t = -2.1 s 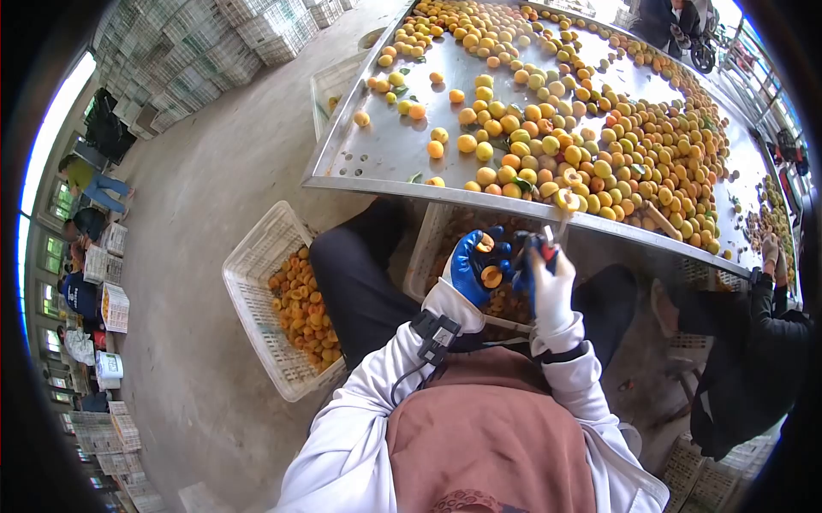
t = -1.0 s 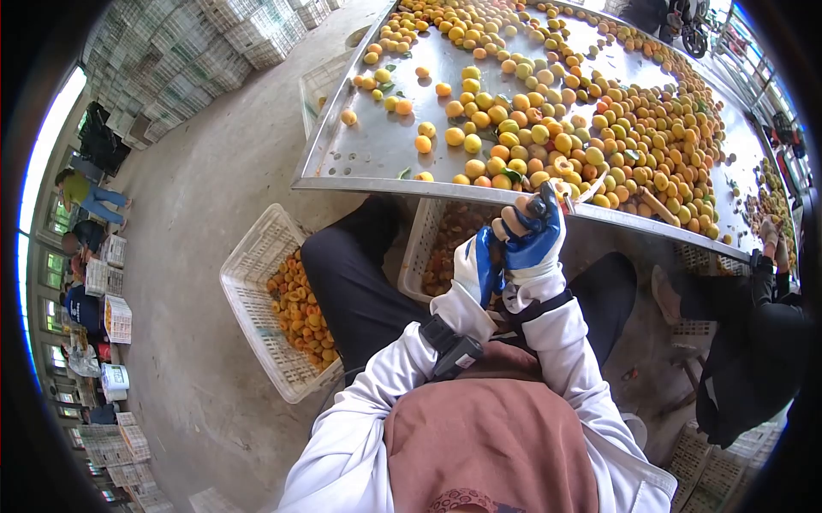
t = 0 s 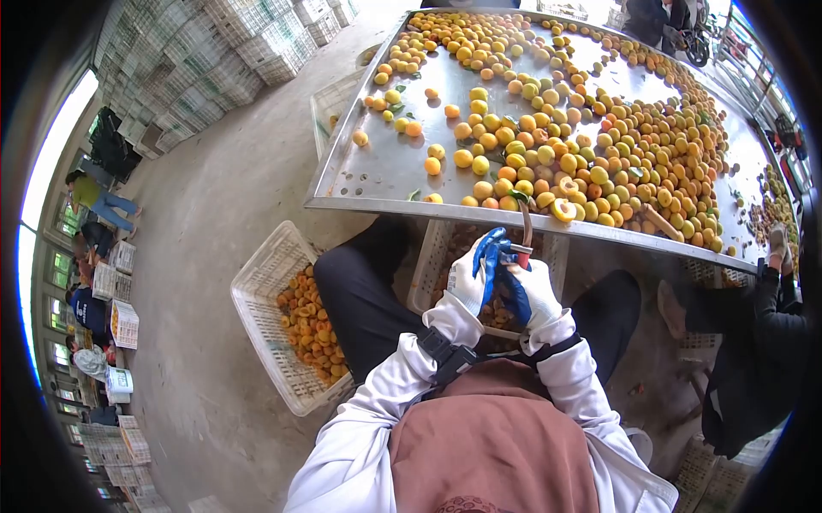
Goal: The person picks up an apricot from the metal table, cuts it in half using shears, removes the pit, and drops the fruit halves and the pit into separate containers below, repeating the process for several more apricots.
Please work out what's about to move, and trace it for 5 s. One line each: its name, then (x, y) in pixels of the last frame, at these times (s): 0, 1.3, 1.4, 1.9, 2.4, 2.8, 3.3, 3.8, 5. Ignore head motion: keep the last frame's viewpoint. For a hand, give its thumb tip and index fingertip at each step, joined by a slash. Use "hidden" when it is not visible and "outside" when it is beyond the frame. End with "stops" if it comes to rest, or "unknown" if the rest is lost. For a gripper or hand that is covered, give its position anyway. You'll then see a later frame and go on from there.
red-handled curved cutting tool: (524, 246) (504, 274) (503, 273) (535, 278) (511, 262) (512, 271) (515, 265) (507, 266) (521, 257)
small orange apricot: (433, 165) (433, 165) (433, 165) (444, 160) (476, 206) (478, 220) (503, 238) (500, 244) (480, 266)
left hand: (493, 248)/(497, 232) (345, 219)/(337, 194) (399, 188)/(395, 163) (448, 170)/(450, 150) (471, 214)/(467, 171) (475, 235)/(468, 181) (498, 237)/(508, 230) (508, 247)/(510, 231) (455, 238)/(481, 247)
right hand: (506, 257)/(497, 261) (506, 288)/(516, 283) (508, 291)/(518, 283) (531, 299)/(534, 292) (506, 280)/(505, 270) (506, 289)/(505, 279) (501, 280)/(491, 273) (496, 284)/(492, 290) (490, 278)/(492, 265)

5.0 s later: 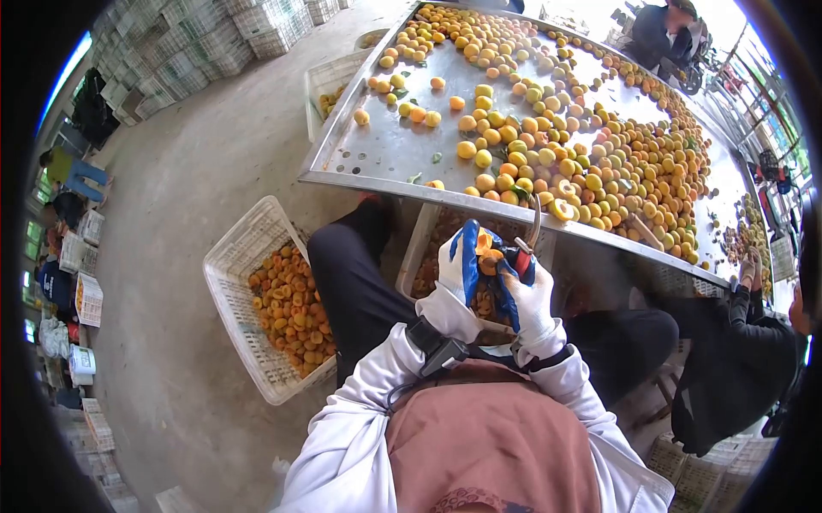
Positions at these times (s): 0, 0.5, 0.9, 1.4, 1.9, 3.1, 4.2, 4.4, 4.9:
red-handled curved cutting tool: (528, 249) (496, 252) (522, 254) (517, 261) (530, 263) (526, 253) (535, 271) (538, 270) (544, 269)
yellow apricot: (466, 150) (466, 150) (466, 150) (466, 150) (473, 146) (526, 217) (535, 234) (534, 241) (545, 239)
left hand: (467, 224)/(489, 236) (485, 230)/(494, 236) (458, 222)/(473, 239) (359, 194)/(349, 170) (476, 148)/(468, 138) (520, 208)/(529, 216) (530, 227)/(540, 225) (537, 245)/(531, 203) (546, 246)/(547, 226)
right hand: (498, 266)/(498, 254) (493, 283)/(506, 254) (516, 272)/(524, 259) (519, 278)/(527, 270) (531, 279)/(523, 277) (514, 266)/(508, 256) (525, 280)/(511, 274) (531, 279)/(517, 270) (531, 281)/(519, 276)

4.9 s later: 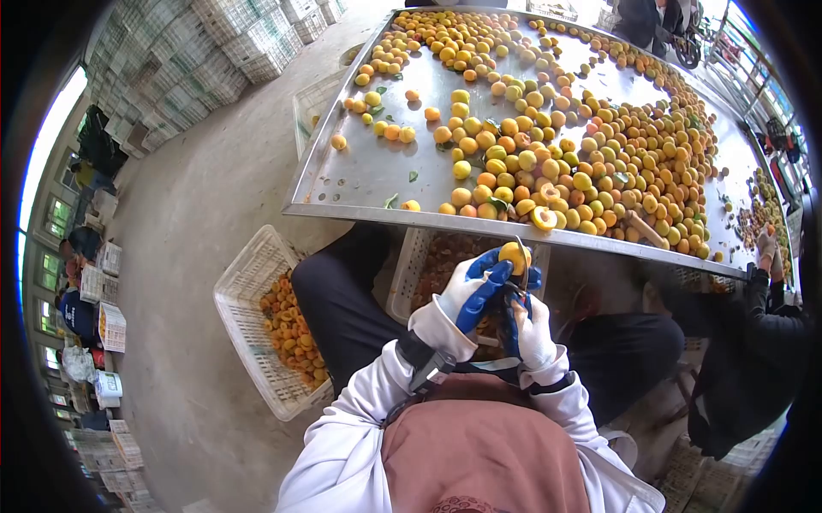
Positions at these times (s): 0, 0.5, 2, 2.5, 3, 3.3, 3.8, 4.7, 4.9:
red-handled curved cutting tool: (521, 287) (516, 300) (503, 296) (536, 246) (531, 247) (525, 278) (509, 288) (512, 331) (510, 346)
yellow apricot: (514, 258) (508, 265) (493, 262) (505, 257) (511, 258) hidden hidden hidden hidden
left hand: (509, 268)/(517, 242) (515, 280)/(514, 256) (492, 264)/(502, 249) (507, 264)/(508, 243) (508, 261)/(505, 232) (508, 268)/(519, 256) (512, 274)/(529, 271) (523, 339)/(517, 316) (516, 343)/(510, 326)
right hand: (507, 301)/(495, 296) (508, 308)/(493, 304) (492, 303)/(486, 314) (520, 257)/(520, 258) (513, 260)/(516, 257) (502, 289)/(521, 273) (500, 297)/(509, 276) (503, 336)/(511, 308) (504, 342)/(508, 312)

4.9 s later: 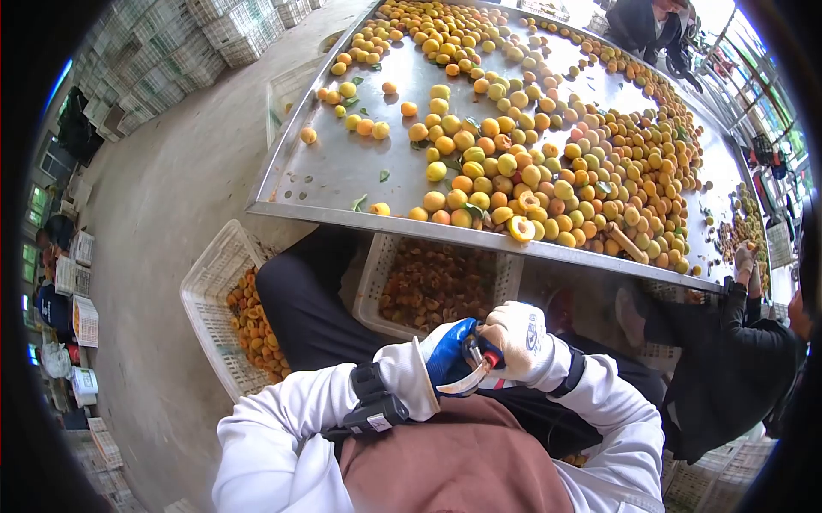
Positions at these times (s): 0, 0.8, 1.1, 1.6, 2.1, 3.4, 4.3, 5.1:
red-handled curved cutting tool: (482, 367) (519, 266) (536, 273) (497, 326) (490, 319) (513, 273) (524, 285) (561, 292)
yellow apricot: hidden (488, 286) (470, 282) (455, 282) (473, 295) (480, 306) (485, 300) (529, 311)
left hand: (488, 361)/(481, 343) (490, 304)/(491, 264) (477, 302)/(475, 257) (462, 310)/(459, 257) (476, 313)/(474, 277) (487, 326)/(491, 277) (463, 280)/(479, 278) (479, 191)/(482, 185)
right hand: (476, 362)/(480, 333) (501, 276)/(499, 270) (517, 288)/(517, 274) (493, 343)/(479, 335) (478, 335)/(479, 326) (490, 297)/(489, 274) (503, 296)/(490, 297) (544, 301)/(529, 299)

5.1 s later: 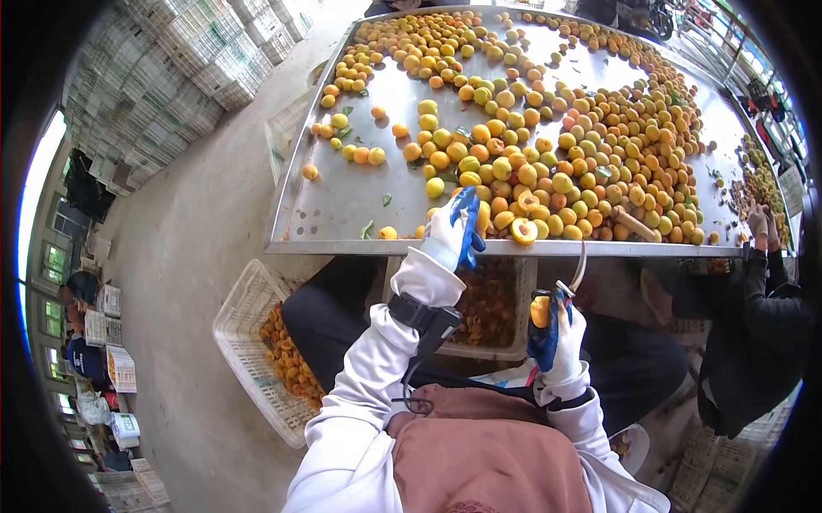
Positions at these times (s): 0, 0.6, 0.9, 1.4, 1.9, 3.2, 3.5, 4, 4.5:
red-handled curved cutting tool: (570, 287) (496, 290) (486, 306) (477, 309) (502, 289) (509, 300) (502, 305) (526, 303) (531, 288)
yellow apricot: (541, 310) (332, 309) hidden hidden hidden hidden hidden hidden hidden
orange apricot: (361, 154) (361, 154) (361, 154) (362, 151) (427, 221) (497, 282) (498, 289) (483, 279) (507, 312)
left hand: (473, 202)/(476, 194) (320, 289)/(345, 287) (273, 314)/(264, 292) (359, 166)/(367, 144) (420, 228)/(428, 202) (510, 285)/(508, 273) (500, 283)/(509, 276) (484, 278)/(492, 266) (508, 326)/(507, 289)
right hand: (554, 299)/(540, 299) (484, 308)/(486, 294) (486, 324)/(486, 315) (478, 326)/(481, 314) (492, 310)/(483, 295) (499, 317)/(484, 310) (495, 313)/(481, 323) (515, 307)/(512, 309) (524, 302)/(509, 314)

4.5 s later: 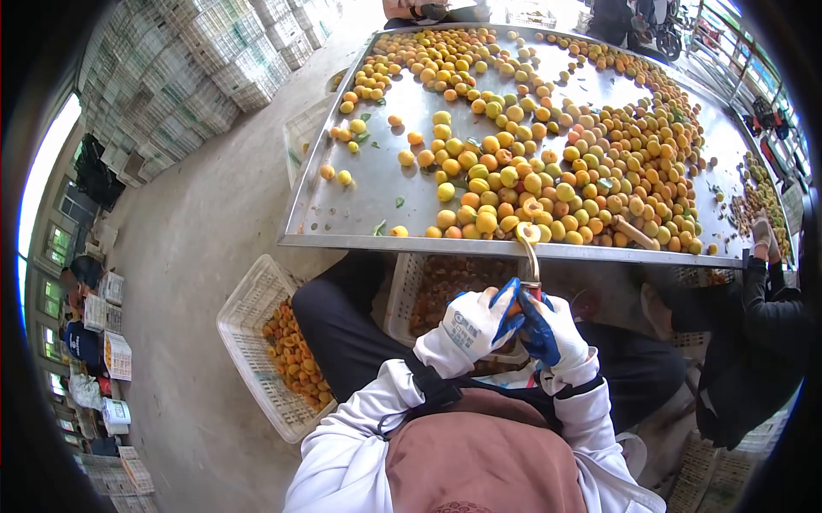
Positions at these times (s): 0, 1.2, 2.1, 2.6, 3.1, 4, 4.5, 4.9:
red-handled curved cutting tool: (533, 283) (539, 304) (585, 291) (496, 294) (497, 301) (520, 298) (516, 307) (523, 314)
orange apricot: (510, 305) (509, 320) (552, 303) (336, 310) hidden hidden hidden hidden
yellow-orange apricot: (446, 219) (446, 219) (446, 219) (446, 219) (446, 219) (484, 237) (483, 254) (498, 269)
left hand: (510, 320)/(510, 283) (502, 294)/(518, 293) (487, 214)/(480, 205) (331, 299)/(341, 293) (377, 246)/(376, 223) (476, 247)/(486, 215) (482, 269)/(486, 234) (501, 283)/(502, 244)
right hand: (526, 296)/(512, 308) (520, 313)/(511, 309) (566, 292)/(552, 294) (488, 311)/(492, 288) (494, 320)/(500, 305) (516, 314)/(506, 301) (509, 322)/(504, 310) (515, 329)/(509, 320)

